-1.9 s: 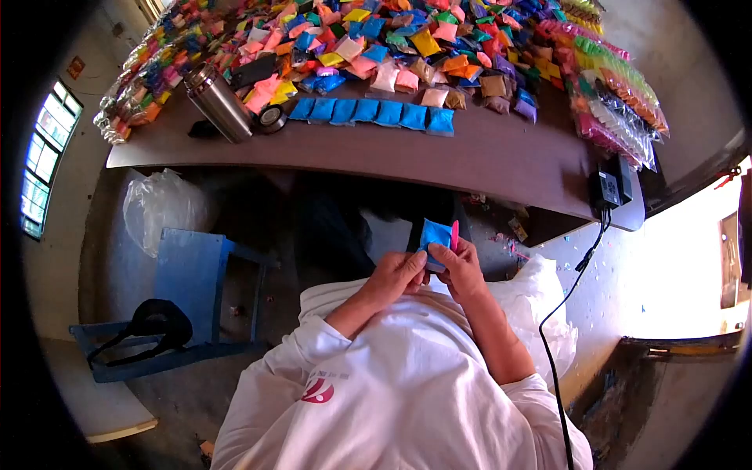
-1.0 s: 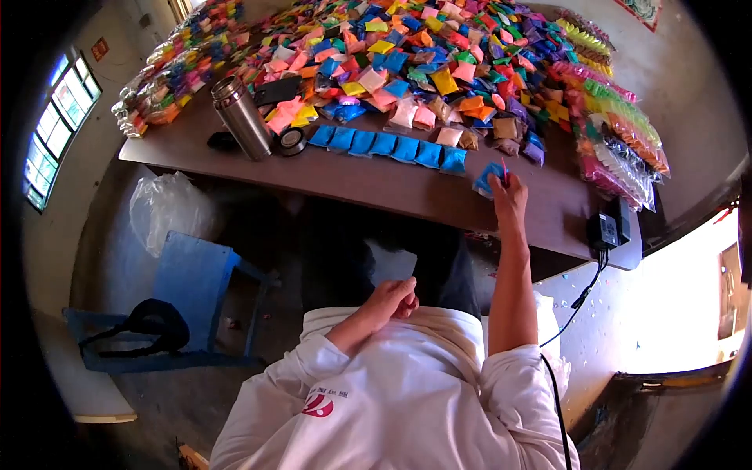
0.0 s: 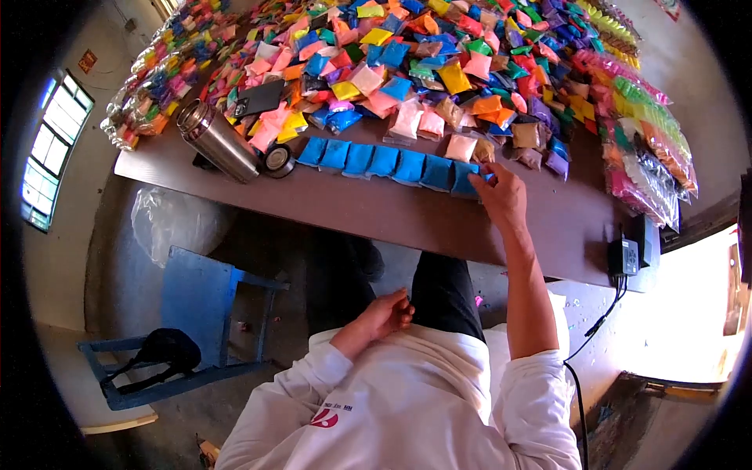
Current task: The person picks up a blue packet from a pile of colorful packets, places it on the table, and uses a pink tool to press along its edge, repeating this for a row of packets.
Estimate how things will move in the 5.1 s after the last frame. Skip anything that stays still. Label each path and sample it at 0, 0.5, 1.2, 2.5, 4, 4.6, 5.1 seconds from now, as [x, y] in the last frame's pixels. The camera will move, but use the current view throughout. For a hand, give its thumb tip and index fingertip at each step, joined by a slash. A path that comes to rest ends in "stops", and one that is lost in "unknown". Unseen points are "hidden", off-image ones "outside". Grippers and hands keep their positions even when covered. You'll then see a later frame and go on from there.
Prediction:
pink tool: [486, 176] [427, 159] [356, 159] [570, 139] [561, 121] [499, 111] [559, 106]
orange packet: [488, 106] [488, 106] [488, 106] [488, 106] [488, 106] [491, 96] [517, 84]
left hand: [403, 289]/[400, 307] [396, 276]/[395, 292] stops
right hand: [477, 176]/[487, 174] [423, 161]/[432, 158] [364, 162]/[364, 155] [560, 143]/[570, 140] [555, 127]/[565, 114] [496, 109]/[500, 95] [552, 107]/[563, 96]

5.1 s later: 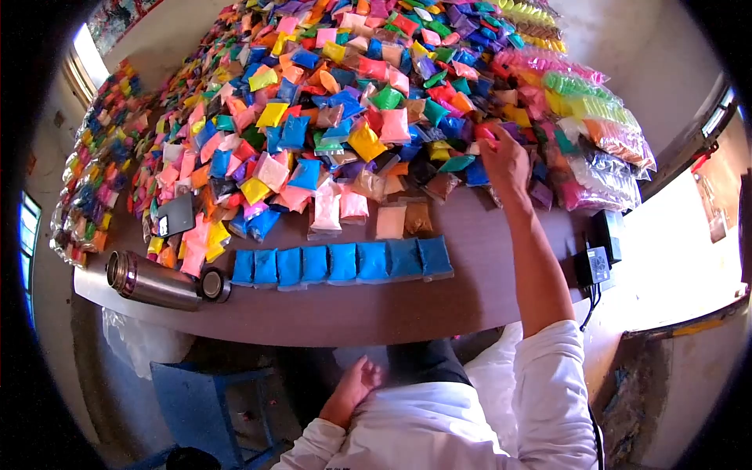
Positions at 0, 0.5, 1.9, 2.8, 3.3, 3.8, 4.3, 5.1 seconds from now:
pink tool: [489, 139] hidden hidden [435, 108] [447, 308] [440, 403] [463, 423] [463, 416]
blue packet: hidden hidden [422, 104] [421, 112] [409, 304] [412, 399] [429, 424] [429, 419]
orange packet: [474, 162] [530, 164] stops
pink packet: [395, 125] [405, 130] hidden [494, 147] stops
left hand: [365, 356]/[367, 367] [359, 357]/[362, 367] [363, 355]/[367, 364] [361, 356]/[365, 366] [362, 365]/[368, 379] [408, 414]/[411, 420] [432, 442]/[429, 441] [425, 439]/[425, 440]
right hand: [482, 143]/[492, 125] [408, 148]/[408, 122] [487, 119]/[485, 114] [421, 125]/[428, 113] [413, 319]/[417, 314] [416, 419]/[415, 414] [440, 434]/[440, 433] [435, 425]/[435, 424]

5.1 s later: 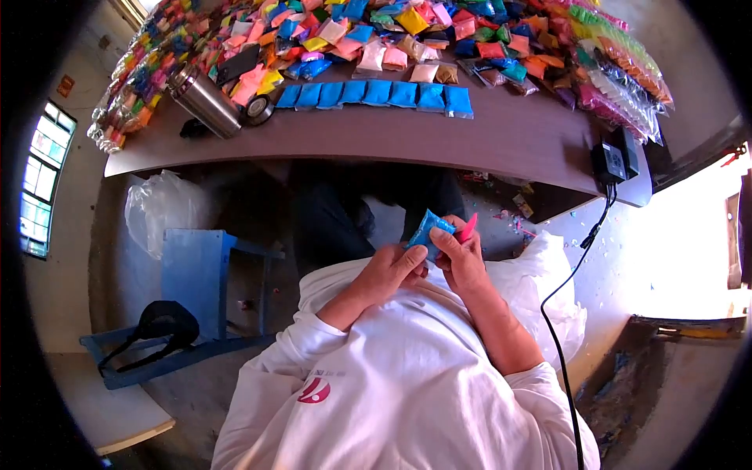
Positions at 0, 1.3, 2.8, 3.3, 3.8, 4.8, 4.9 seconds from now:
pink tool: [468, 228] [459, 227] [451, 218] [461, 218] [450, 221] [465, 228] [461, 226]
left hand: [422, 249]/[420, 270] [420, 248]/[414, 276] [411, 240]/[413, 270] [418, 246]/[416, 273] [403, 234]/[408, 270] [421, 251]/[417, 274] [417, 245]/[415, 270]

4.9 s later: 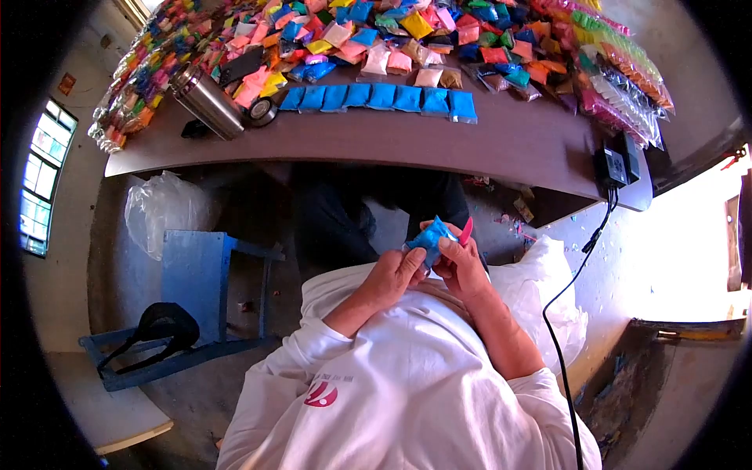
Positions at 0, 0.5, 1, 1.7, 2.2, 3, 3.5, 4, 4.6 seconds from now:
right hand: [441, 240]/[436, 238] [430, 245]/[433, 247] [433, 238]/[433, 239] [441, 234]/[439, 231] [440, 232]/[437, 230] [436, 241]/[441, 254] [442, 235]/[436, 234] stops

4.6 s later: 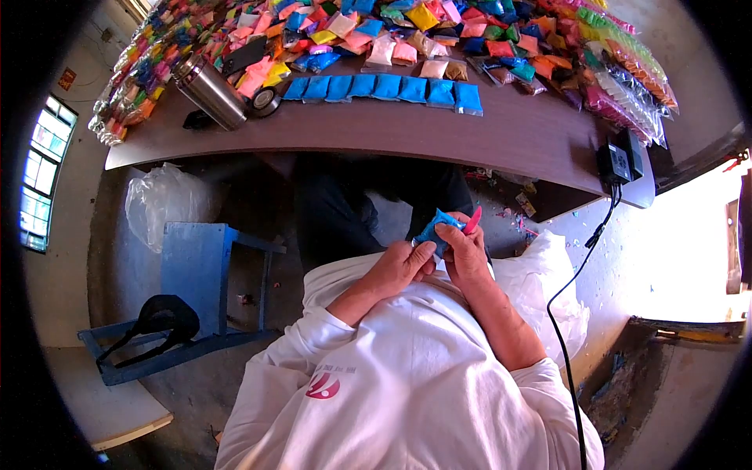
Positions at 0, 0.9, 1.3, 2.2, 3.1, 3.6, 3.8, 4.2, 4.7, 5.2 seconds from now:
right hand: [443, 226]/[443, 221] [437, 232]/[439, 241] [442, 229]/[442, 230] [446, 223]/[442, 220] [444, 225]/[440, 232] [440, 228]/[437, 237] [442, 227]/[438, 237] [445, 226]/[443, 240] [442, 231]/[444, 240] [439, 227]/[440, 230]

